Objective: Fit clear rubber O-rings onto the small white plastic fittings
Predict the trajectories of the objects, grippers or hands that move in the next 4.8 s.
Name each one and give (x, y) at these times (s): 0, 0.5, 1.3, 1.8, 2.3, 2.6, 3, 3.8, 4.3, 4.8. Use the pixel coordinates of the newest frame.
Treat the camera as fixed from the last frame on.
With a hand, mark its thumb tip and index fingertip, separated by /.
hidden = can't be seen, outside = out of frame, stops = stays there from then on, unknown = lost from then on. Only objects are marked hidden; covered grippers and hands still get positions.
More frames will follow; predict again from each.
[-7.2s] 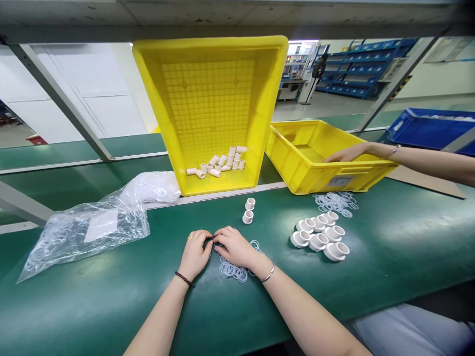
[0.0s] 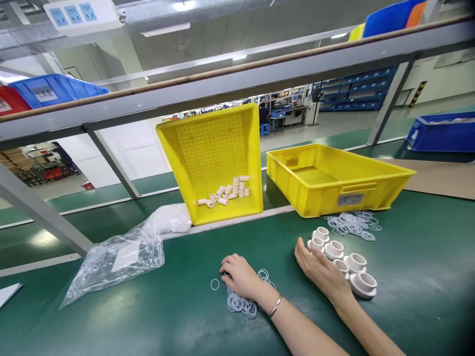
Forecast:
small white plastic fitting: (210, 203) (210, 203) (212, 217) (209, 264) (208, 273) (211, 275) (216, 279) (204, 272) stops
clear rubber O-ring: hidden hidden hidden (228, 259) (225, 268) (226, 270) (226, 279) (212, 272) stops
right hand: (224, 278)/(221, 276) (224, 274)/(219, 277) (225, 275)/(221, 277) (277, 255)/(262, 255) (300, 254)/(288, 250) (307, 252)/(294, 250) (216, 264)/(212, 269) (214, 279)/(214, 271) stops

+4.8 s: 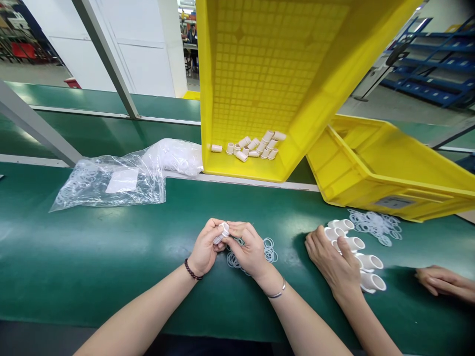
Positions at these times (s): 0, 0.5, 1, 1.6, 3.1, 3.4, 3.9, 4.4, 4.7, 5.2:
small white plastic fitting: (221, 233) (220, 233) (222, 232) (221, 232) (222, 231) (222, 230) (221, 231) (224, 223) (273, 205) (292, 212)
clear rubber O-ring: (224, 230) (224, 230) (226, 230) (226, 230) (226, 228) (226, 228) (223, 227) (225, 221) hidden hidden
left hand: (224, 226)/(222, 228) (223, 225)/(223, 229) (227, 227)/(224, 228) (226, 227)/(224, 227) (225, 225)/(223, 226) (224, 226)/(222, 226) (219, 225)/(221, 222) (224, 225)/(224, 220) (224, 226)/(224, 218) (216, 231)/(217, 236)
right hand: (227, 239)/(225, 234) (229, 237)/(227, 233) (231, 236)/(228, 235) (231, 236)/(228, 232) (233, 235)/(228, 233) (226, 236)/(222, 233) (357, 246)/(333, 227) (232, 232)/(230, 223) (303, 236)/(295, 222) (354, 250)/(328, 232)

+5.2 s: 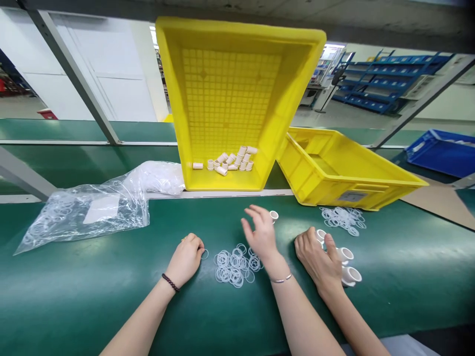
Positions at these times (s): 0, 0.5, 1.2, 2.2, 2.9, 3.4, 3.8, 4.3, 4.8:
small white plastic fitting: (197, 166) (197, 166) (206, 164) (210, 223) (217, 242) (224, 247) (218, 245) (222, 246) (216, 242)
clear rubber O-ring: (204, 254) (213, 239) hidden (231, 230) (221, 236) (231, 230) (219, 239) (226, 245) (217, 238)
left hand: (202, 246)/(203, 252) (210, 242)/(211, 238) (213, 169)/(211, 164) (218, 227)/(216, 216) (223, 242)/(221, 240) (235, 259)/(226, 245) (223, 247)/(220, 243) (226, 253)/(225, 242) (215, 238)/(217, 237)
right hand: (321, 243)/(300, 231) (235, 227)/(232, 232) (237, 224)/(235, 229) (233, 223)/(232, 229) (223, 235)/(219, 232) (232, 224)/(230, 224) (247, 233)/(238, 239) (325, 248)/(300, 242) (303, 255)/(299, 237)

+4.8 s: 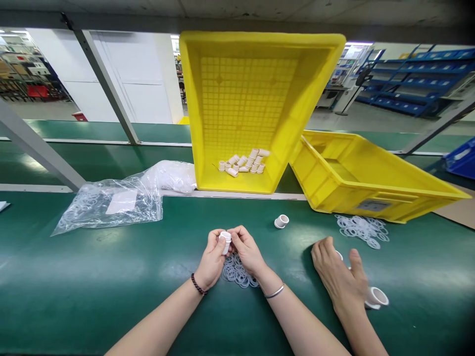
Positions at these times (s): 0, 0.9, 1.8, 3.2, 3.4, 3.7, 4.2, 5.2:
small white plastic fitting: (224, 241) (254, 222) (281, 221) stops
small white plastic fitting: (233, 159) (233, 159) (233, 159) (233, 155) (233, 170) (225, 217) (227, 238) (229, 240)
clear rubber O-ring: hidden (247, 249) (247, 249) (247, 249) (245, 238) (243, 229) (235, 233) (235, 237)
left hand: (224, 236)/(225, 236) (225, 240)/(221, 224) (223, 244)/(226, 232) (238, 158)/(239, 157) (237, 169)/(232, 164) (228, 213)/(228, 206) (237, 240)/(234, 234) (237, 245)/(235, 237)
right hand: (313, 261)/(310, 242) (299, 253)/(282, 241) (248, 227)/(249, 216) unknown

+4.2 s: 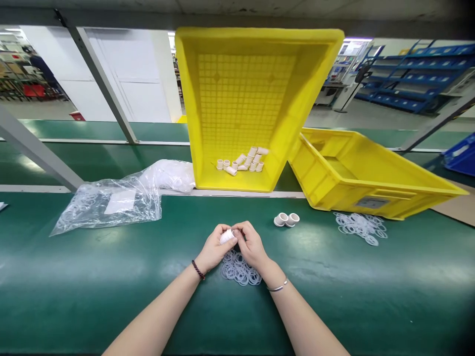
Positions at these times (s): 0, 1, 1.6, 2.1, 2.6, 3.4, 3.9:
small white plastic fitting: (226, 236) (228, 239) (223, 238) (224, 237) (224, 231) (262, 221) (275, 217)
clear rubber O-ring: (234, 231) (234, 236) (226, 233) (226, 231) (222, 226) hidden hidden
left hand: (236, 238)/(233, 232) (235, 243)/(234, 235) (226, 231)/(228, 234) (223, 228)/(227, 231) (219, 227)/(222, 223) (221, 227)/(217, 219) (223, 228)/(222, 226)
right hand: (238, 232)/(232, 231) (236, 229)/(235, 232) (231, 239)/(231, 236) (233, 236)/(231, 236) (225, 245)/(228, 229) (258, 219)/(263, 210) (254, 220)/(257, 208)

